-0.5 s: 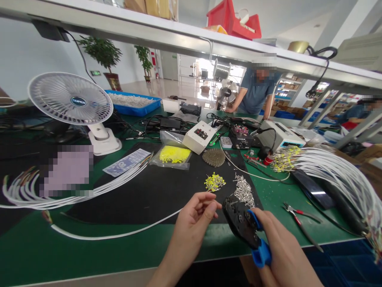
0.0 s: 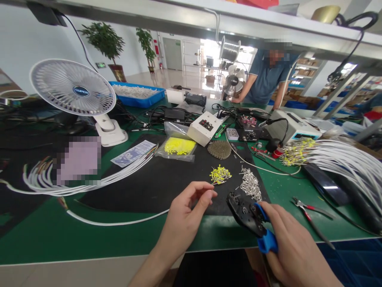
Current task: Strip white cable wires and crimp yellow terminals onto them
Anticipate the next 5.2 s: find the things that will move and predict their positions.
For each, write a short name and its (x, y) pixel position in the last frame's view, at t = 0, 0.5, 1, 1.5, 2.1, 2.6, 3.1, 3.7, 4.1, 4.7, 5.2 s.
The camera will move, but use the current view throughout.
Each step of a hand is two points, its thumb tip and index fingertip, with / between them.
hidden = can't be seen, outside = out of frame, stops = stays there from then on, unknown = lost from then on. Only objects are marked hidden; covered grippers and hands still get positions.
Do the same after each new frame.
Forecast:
blue-handled crimping tool: (255, 223) (250, 222) (250, 216) (251, 221) (251, 223) (266, 209) (260, 205) (262, 188) (250, 177) (253, 182) (258, 181)
white multi-core cable: (140, 220) (141, 223) (141, 223) (141, 223) (141, 223) (141, 223) (148, 220) (158, 224) (160, 220) (161, 222) (160, 224)
small yellow terminal: hidden hidden hidden hidden hidden (251, 178) (244, 173) (254, 155) (243, 146) (246, 151) (253, 150)
left hand: (212, 192)/(215, 190) (225, 199)/(229, 203) (227, 198)/(229, 204) (227, 201)/(229, 207) (228, 199)/(231, 206) (208, 177)/(210, 177) (215, 183)/(218, 181) (226, 188)/(225, 185) (228, 194)/(228, 193) (228, 192)/(234, 190) (231, 191)/(236, 191)
right hand: (274, 238)/(258, 206) (269, 229)/(253, 203) (271, 225)/(254, 199) (269, 225)/(254, 201) (269, 230)/(255, 205) (258, 219)/(255, 219) (252, 212)/(256, 206) (245, 199)/(242, 203) (233, 188)/(233, 186) (235, 194)/(235, 194) (238, 192)/(238, 192)

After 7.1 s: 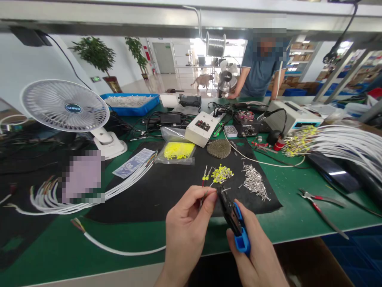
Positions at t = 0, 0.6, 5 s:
blue-handled crimping tool: (236, 226) (237, 226) (288, 239)
white multi-core cable: (156, 250) (153, 247) (125, 253)
left hand: (216, 196)/(218, 194) (214, 199)/(216, 195) (217, 185)/(218, 186)
right hand: (237, 237)/(236, 203) (240, 244)/(235, 204) (286, 243)/(266, 228)

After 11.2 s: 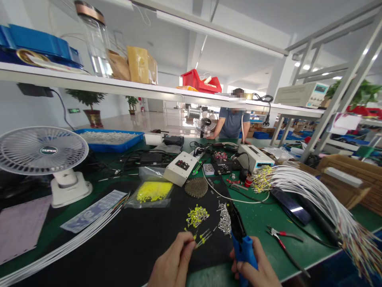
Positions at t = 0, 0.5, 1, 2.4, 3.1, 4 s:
blue-handled crimping tool: (241, 242) (249, 281) (255, 272) (251, 236) (253, 242) (244, 265)
white multi-core cable: (198, 244) outside (200, 252) outside (219, 275) (183, 257)
small yellow terminal: hidden (231, 227) (240, 216) (240, 189) (244, 191) (228, 211)
left hand: (194, 244)/(194, 247) (202, 250)/(206, 250) (203, 258)/(206, 257) (213, 285)/outside (216, 285)/(219, 269) (201, 248)/(201, 253)
right hand: (238, 258)/(239, 249) outside outside (226, 265)/(228, 260) (223, 272)/(227, 268) (229, 286)/(227, 276)

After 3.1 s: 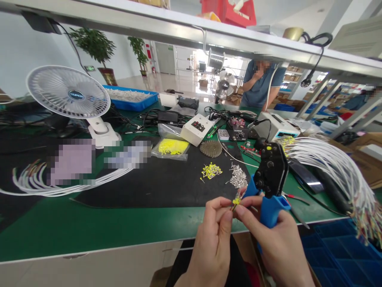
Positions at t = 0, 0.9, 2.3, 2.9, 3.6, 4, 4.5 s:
blue-handled crimping tool: (269, 191) (256, 206) (237, 219) (234, 225) (232, 223) (233, 218) (232, 208)
white multi-core cable: (233, 209) (203, 189) (201, 235) (201, 236) (199, 209) (201, 205) (208, 196)
small yellow terminal: (269, 147) (245, 165) (221, 187) (219, 197) (209, 195) (210, 192) (218, 183)
left hand: (230, 214)/(232, 205) (220, 186)/(219, 190) (210, 193)/(212, 195) (208, 204)/(209, 201) (211, 203)/(210, 204) (212, 197)/(212, 199) (225, 192)/(218, 200)
right hand: (237, 207)/(239, 206) (242, 217)/(238, 211) (240, 237)/(234, 201) (242, 237)/(231, 206) (234, 233)/(227, 211) (230, 224)/(226, 211) (227, 211)/(227, 214)

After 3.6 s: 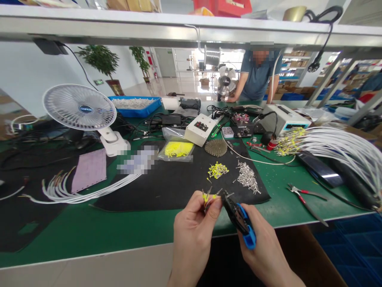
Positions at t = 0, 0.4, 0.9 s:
blue-handled crimping tool: (242, 222) (242, 217) (241, 207)
white multi-core cable: (206, 210) (207, 206) (213, 197)
small yellow terminal: (215, 196) (215, 193) (223, 183)
left hand: (218, 204)/(217, 204) (218, 198)/(219, 200) (230, 193)/(224, 201)
right hand: (244, 232)/(236, 211) (240, 224)/(234, 211) (235, 210)/(236, 213)

